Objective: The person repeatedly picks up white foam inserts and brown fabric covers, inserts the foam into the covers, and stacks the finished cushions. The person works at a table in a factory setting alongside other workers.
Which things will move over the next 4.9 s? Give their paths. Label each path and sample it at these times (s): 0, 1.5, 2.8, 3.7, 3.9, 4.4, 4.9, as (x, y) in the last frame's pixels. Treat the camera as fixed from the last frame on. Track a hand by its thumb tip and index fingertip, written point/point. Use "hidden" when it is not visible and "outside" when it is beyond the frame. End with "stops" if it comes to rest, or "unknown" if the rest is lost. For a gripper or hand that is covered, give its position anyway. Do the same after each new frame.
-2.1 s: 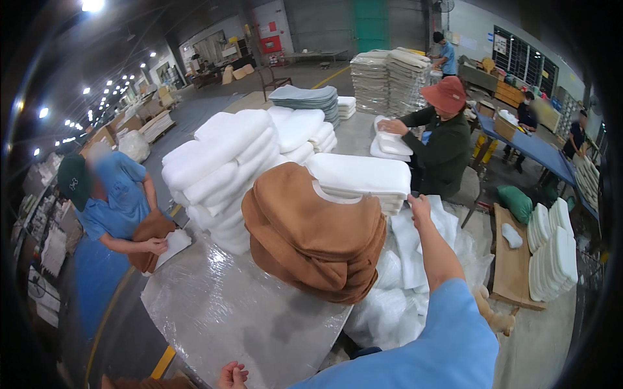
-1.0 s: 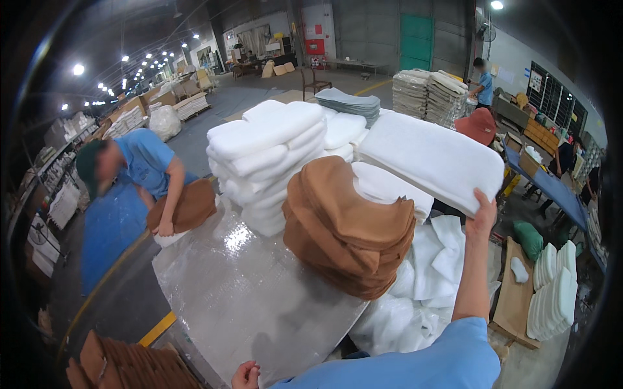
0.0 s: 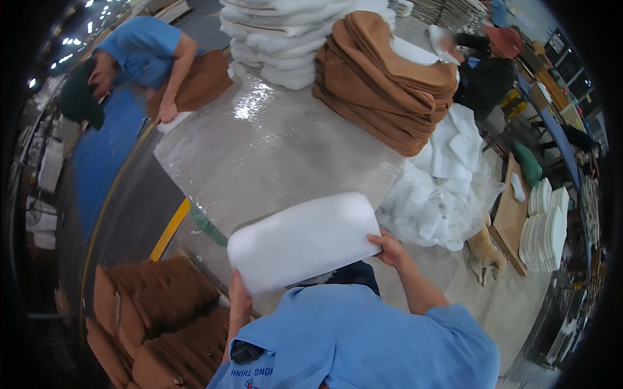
white foam insert: (304, 242) (299, 246) (312, 257) (254, 266) (291, 258) (280, 261) (289, 254)
small white foam scrap: hidden hidden hidden (308, 258) (237, 268) (196, 220) hidden
left hand: (231, 266)/(243, 262) (213, 263)/(223, 259) (302, 287)/(292, 262) (296, 261)/(296, 250) (241, 257)/(241, 251) (191, 222)/(190, 223) (219, 226)/(221, 221)
right hand: (369, 232)/(364, 226) (387, 203)/(368, 212) (348, 231)/(348, 228) (315, 256)/(294, 222) (357, 270)/(327, 247) (358, 249)/(330, 234) (370, 249)/(338, 233)

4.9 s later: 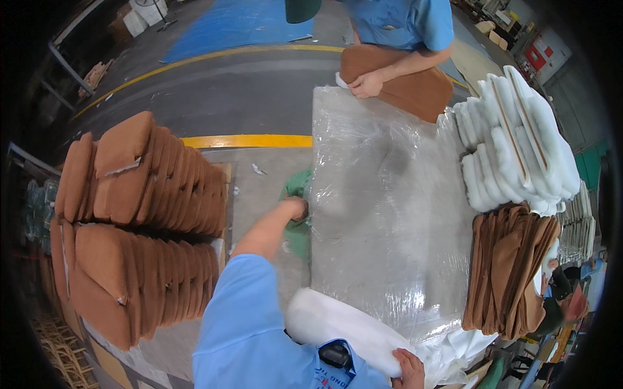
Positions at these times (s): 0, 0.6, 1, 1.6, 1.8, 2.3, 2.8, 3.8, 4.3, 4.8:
white foam insert: (349, 328) (369, 339) (372, 335) (378, 334) (389, 332) (384, 334) (382, 359) stops
brown fabric cover: (533, 270) (533, 270) (533, 270) (534, 268) (535, 270) (556, 280) (474, 299) (421, 320) (434, 307) (448, 367)
left hand: (298, 214)/(301, 209) (273, 208)/(282, 189) (352, 342)/(383, 320) (362, 336)/(376, 326) (369, 335)/(382, 325) (369, 344)/(381, 328) (389, 333)/(396, 324) (399, 341)/(423, 325) (426, 348)/(456, 321) (378, 355)/(402, 352)
right hand: (399, 375)/(397, 351) (390, 370)/(390, 344) (390, 356)/(395, 325) (532, 250)/(531, 253) (541, 252)/(536, 255) (588, 282)/(586, 264) (541, 306)/(534, 287) (460, 305)/(464, 300) (454, 304)/(453, 291) (517, 381)/(513, 368)

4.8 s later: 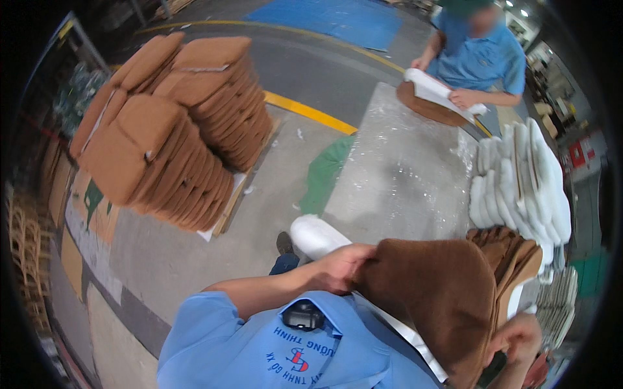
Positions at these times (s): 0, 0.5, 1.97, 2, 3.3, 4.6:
brown fabric cover: (433, 297) (400, 281) (351, 249) (352, 248) (367, 236) (324, 248)
left hand: (378, 248)/(398, 257) (364, 235)/(366, 251) (300, 218)/(305, 225) (300, 218)/(306, 225) (310, 232)/(319, 223) (279, 191)/(281, 193)
right hand: (501, 335)/(494, 324) (374, 228)/(373, 237) (314, 214)/(308, 215) (314, 213)/(308, 214) (444, 280)/(446, 275) (371, 329)/(382, 324)

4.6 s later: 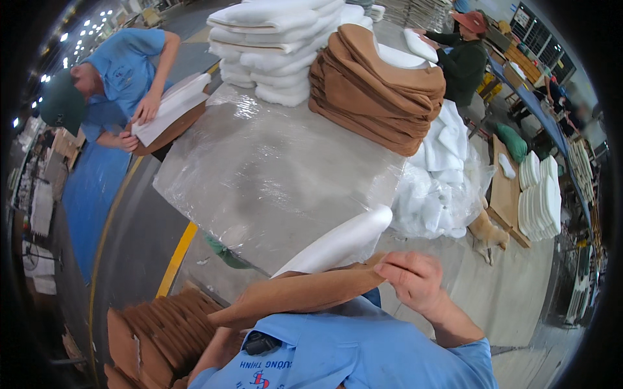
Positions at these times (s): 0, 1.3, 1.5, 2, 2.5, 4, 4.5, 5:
brown fabric cover: (302, 294) (326, 311) (323, 315) (346, 296) (338, 287) (313, 277) (313, 271) (314, 270)
left hand: (250, 311)/(252, 308) (352, 281)/(358, 270) (354, 297)/(360, 288) (345, 239)/(354, 232) (342, 239)/(354, 234) (363, 259)/(360, 265) (362, 259)/(355, 257) (366, 261)/(358, 259)
right hand: (386, 275)/(380, 270) (386, 320)/(384, 319) (384, 321)/(381, 318) (400, 317)/(394, 309) (378, 256)/(362, 255) (350, 276)/(347, 265) (353, 271)/(358, 268) (356, 268)/(367, 269)

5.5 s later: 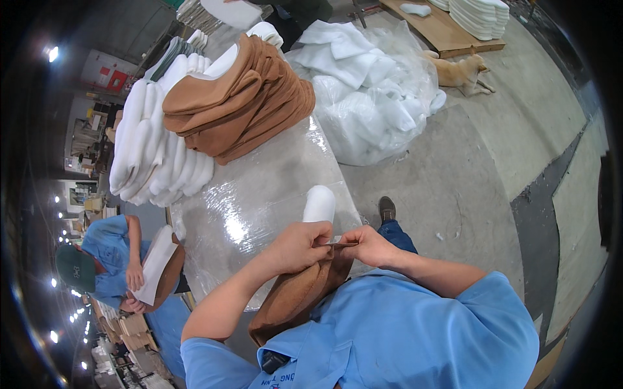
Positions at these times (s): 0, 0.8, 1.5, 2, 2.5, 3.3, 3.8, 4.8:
white foam insert: (318, 208) (318, 208) (318, 208) (323, 187) (339, 197) (368, 199) (365, 199) (359, 200)
brown fabric cover: (300, 292) (300, 294) (298, 259) (304, 234) (321, 244) (339, 252) (356, 260) (359, 265)
left hand: (329, 250)/(317, 244) (326, 246)/(315, 245) (319, 213)/(328, 194) (323, 193)/(325, 192) (334, 197)/(340, 201) (362, 196)/(356, 200) (364, 194)/(359, 201) (330, 246)/(330, 251)
right hand: (338, 253)/(335, 252) (333, 254)/(330, 256) (326, 215)/(326, 216) (328, 191)/(328, 196) (339, 197)/(342, 209) (369, 192)/(357, 201) (369, 194)/(359, 204) (371, 190)/(366, 199)

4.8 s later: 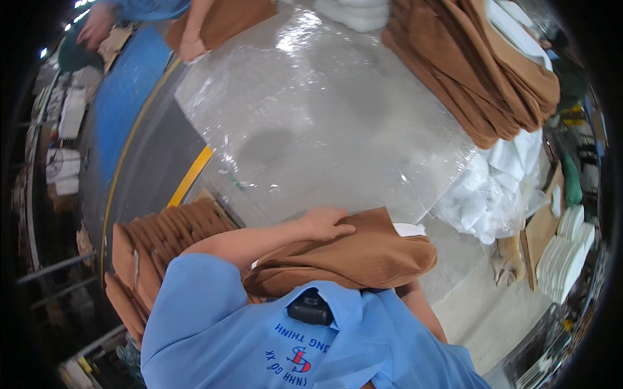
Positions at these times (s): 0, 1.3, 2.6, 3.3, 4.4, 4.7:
white foam insert: (409, 230) (275, 225) (404, 212) (396, 212) (399, 235) (400, 238)
brown fabric cover: (346, 258) (320, 235) (347, 231) (350, 238) (372, 272) (373, 268)
left hand: (355, 226)/(346, 222) (298, 256)/(301, 238) (346, 216)/(348, 218) (364, 208)/(367, 205) (398, 230)/(393, 232) (409, 231)/(400, 232)
right hand: (420, 237)/(407, 229) (358, 262)/(347, 223) (321, 275)/(327, 263) (404, 245)/(398, 249) (406, 256)/(390, 250) (398, 256)/(383, 250)

